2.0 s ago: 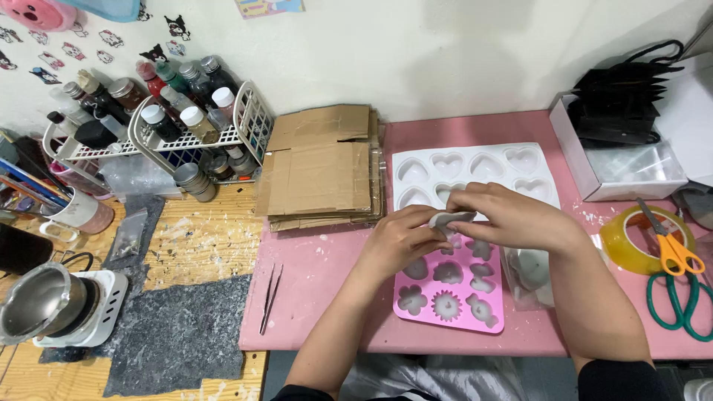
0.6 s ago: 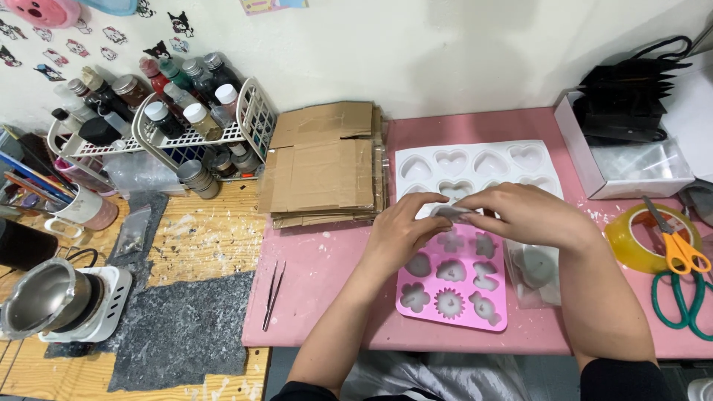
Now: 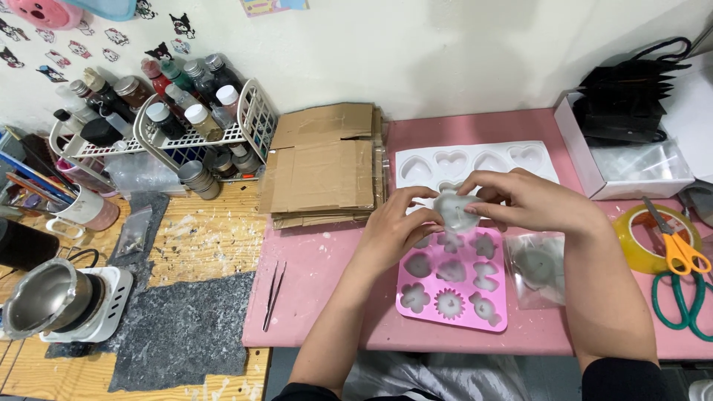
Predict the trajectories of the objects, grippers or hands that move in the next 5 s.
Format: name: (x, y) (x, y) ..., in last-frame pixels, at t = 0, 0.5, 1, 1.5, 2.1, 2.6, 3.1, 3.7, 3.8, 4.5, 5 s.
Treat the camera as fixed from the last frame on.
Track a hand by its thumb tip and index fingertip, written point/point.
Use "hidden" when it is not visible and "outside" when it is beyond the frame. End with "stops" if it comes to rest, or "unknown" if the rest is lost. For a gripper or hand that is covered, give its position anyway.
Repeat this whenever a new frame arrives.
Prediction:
gray wax candle: (456, 211) (454, 205) (450, 198) (448, 205) (438, 210) (428, 194) (426, 200) (421, 203) stops
clear plastic bag: (446, 224) (438, 224) (424, 228) (414, 237) (398, 200) (401, 191) (406, 187) (398, 188) (396, 186) (397, 192) (397, 192)
left hand: (443, 232)/(438, 221) (441, 224)/(429, 195) (418, 199)/(426, 195) (420, 199)/(423, 197) (415, 201)/(412, 195) (421, 202)/(400, 200) (416, 204)/(409, 204) (415, 206)/(408, 204) (416, 206)/(408, 204) (420, 205)/(413, 204) (413, 202)/(407, 201)
right hand: (466, 212)/(458, 196) (470, 200)/(466, 198) (468, 191)/(470, 193) (466, 206)/(462, 204) (444, 216)/(434, 205) (433, 204)/(439, 194) (432, 206)/(433, 193) (426, 210)/(419, 193) (426, 209)/(418, 191) (425, 204)/(417, 190) (426, 203)/(422, 192)

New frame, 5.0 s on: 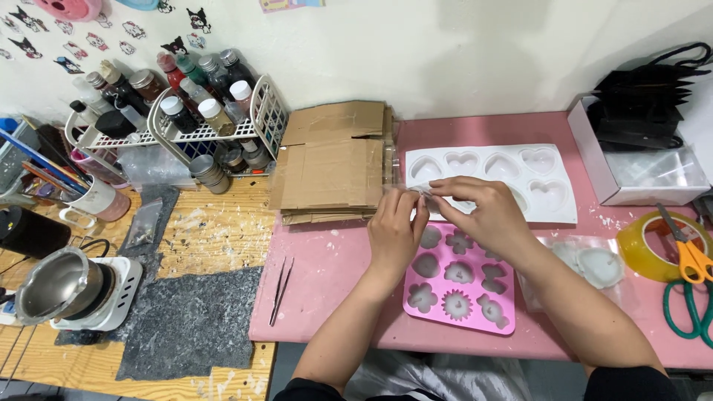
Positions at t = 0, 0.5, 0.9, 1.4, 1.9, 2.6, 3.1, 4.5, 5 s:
gray wax candle: (428, 199) (429, 204) (432, 208) (440, 211) (461, 220) (478, 239) (483, 249) (472, 235) (476, 243)
clear plastic bag: (408, 190) (415, 198) (425, 203) (435, 209) (456, 226) (481, 246) (489, 259) (477, 242) (480, 251)
left hand: (423, 200)/(418, 199) (418, 198)/(413, 197) (425, 201)/(419, 200) (433, 207)/(423, 210) (457, 234)/(450, 211) (460, 248)/(457, 232) (459, 248)/(454, 237) (457, 231)/(455, 221) (454, 238)/(454, 232)
right hand: (437, 201)/(433, 190) (441, 203)/(430, 188) (438, 207)/(427, 191) (457, 213)/(446, 207) (476, 211)/(469, 211) (479, 220)/(488, 220) (463, 220)/(468, 224) (462, 197)/(474, 207) (460, 208)/(469, 215)

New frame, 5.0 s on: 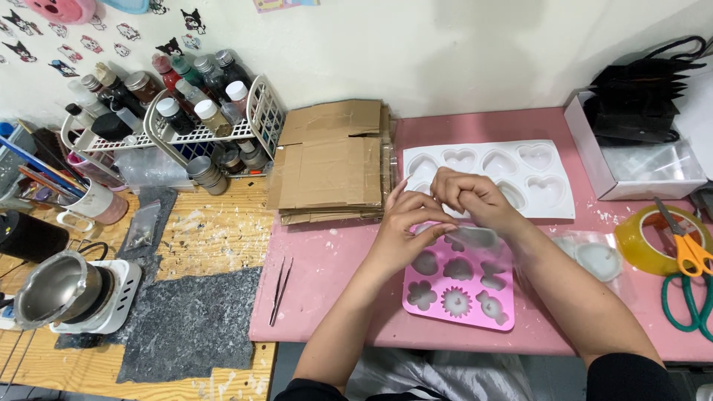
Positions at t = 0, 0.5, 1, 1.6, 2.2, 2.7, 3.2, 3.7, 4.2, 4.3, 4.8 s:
gray wax candle: (472, 236) (466, 235) (439, 215) (436, 196) (441, 194) (624, 229) (602, 248) (599, 246) (605, 246) stops
clear plastic bag: (477, 244) (471, 245) (439, 224) (435, 210) (442, 199) (628, 236) (608, 255) (605, 250) (610, 253) stops
left hand: (451, 232)/(451, 226) (442, 221)/(443, 215) (425, 203)/(421, 200) (419, 191)/(415, 181) (418, 187)/(418, 180) (480, 244)/(488, 227) (506, 305)/(525, 277) (507, 318)/(522, 275) (501, 275)/(501, 240) (485, 258)/(485, 225) (473, 252)/(474, 223)
right hand: (457, 202)/(465, 208) (447, 187)/(450, 198) (440, 207)/(430, 208) (442, 174)/(434, 174) (450, 182)/(446, 177) (632, 234)/(651, 211) (594, 252)/(619, 236) (565, 250)/(586, 234) (600, 164)/(613, 152) (639, 141)/(666, 129) (666, 138)/(679, 135)

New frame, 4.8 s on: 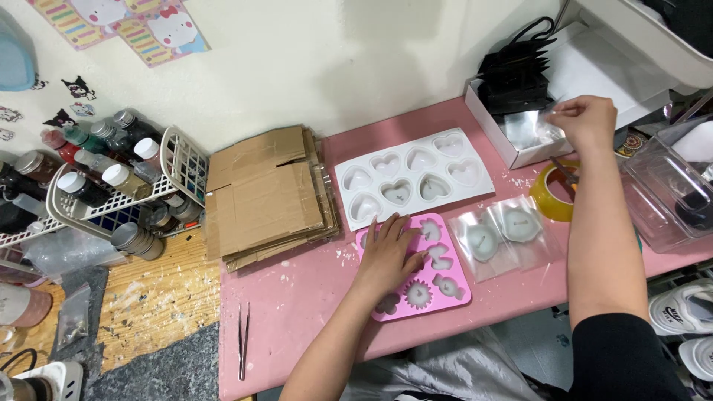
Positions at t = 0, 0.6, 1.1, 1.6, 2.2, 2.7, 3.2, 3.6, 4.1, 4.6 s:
clear plastic bag: (530, 128) (443, 178) (413, 207) (406, 212) (412, 231) (413, 229) (404, 203) (404, 204) (393, 210) (405, 220)
left hand: (422, 257)/(416, 230) (400, 226)/(379, 189) (391, 214)/(400, 204) (413, 238)/(374, 188) (402, 243)/(393, 197) (410, 247)/(399, 197) (377, 217)/(347, 189) (377, 219)/(359, 194) (360, 207)/(363, 202) (416, 250)/(397, 198)
right hand: (547, 118)/(556, 113) (463, 165)/(472, 163) (436, 211)/(423, 208) (433, 213)/(413, 202) (429, 222)/(419, 216) (425, 221)/(413, 211) (434, 217)/(421, 190) (433, 215)/(423, 192) (426, 219)/(413, 200) (422, 225)/(412, 214)

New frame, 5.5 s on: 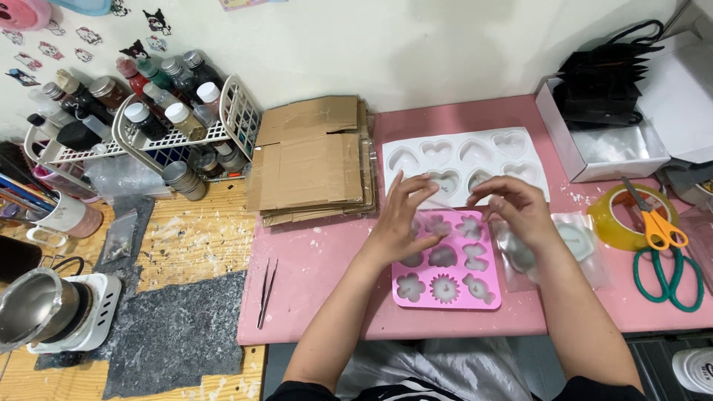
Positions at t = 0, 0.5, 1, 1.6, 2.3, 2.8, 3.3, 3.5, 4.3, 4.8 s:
clear plastic bag: (448, 213) (458, 225) (467, 209) (429, 221) (436, 222) (436, 222) hidden hidden hidden hidden
white silicone heart mold: (463, 168) (463, 168) (463, 168) (463, 168) (463, 168) (475, 165) (479, 162) (487, 161) (483, 160) (478, 160)
gray wax candle: (444, 182) (444, 182) (444, 182) (444, 182) (444, 182) (444, 182) (456, 169) (455, 177) stops
left hand: (444, 235)/(434, 188) (443, 234)/(458, 202) (451, 235)/(441, 184) (428, 232)/(426, 211) (404, 193)/(381, 171) (408, 178)/(386, 159) (408, 168)/(411, 164) (425, 173)/(421, 159) (427, 183)/(424, 171) (424, 182)/(425, 172)
right hand: (487, 197)/(478, 187) (464, 217)/(461, 209) (461, 211)/(478, 189) (498, 183)/(499, 176) (453, 179)/(456, 165) (461, 165)/(465, 163) (463, 164)/(467, 162) (458, 168)/(464, 164) (442, 183)/(451, 161) (443, 182)/(451, 159)

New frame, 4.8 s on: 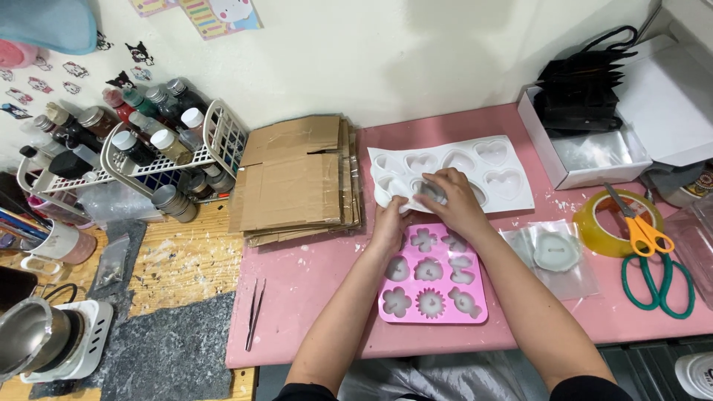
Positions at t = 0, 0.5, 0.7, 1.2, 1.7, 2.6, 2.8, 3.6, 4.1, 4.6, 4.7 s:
white silicone heart mold: (451, 176) (449, 175) (446, 175) (445, 175) (444, 178) (435, 180) stops
gray wax candle: (431, 192) (436, 186) (433, 186) (426, 190) (437, 180) (457, 174) (456, 172) (444, 196) stops
left hand: (403, 199)/(404, 188) (406, 196)/(415, 191) (403, 198)/(413, 188) (407, 204)/(407, 189) (406, 206)/(385, 195) (443, 222)/(442, 204) (436, 218)/(437, 203) (428, 229)/(429, 210) (447, 253)/(447, 218) (453, 274)/(452, 221) (453, 274)/(451, 222)
right hand: (417, 199)/(425, 176) (432, 184)/(431, 172) (423, 193)/(431, 170) (428, 192)/(428, 184) (446, 172)/(449, 162) (467, 166)/(470, 158) (467, 166)/(469, 159) (449, 187)/(450, 179) (462, 179)/(461, 171) (460, 207)/(470, 207) (465, 226)/(477, 221)

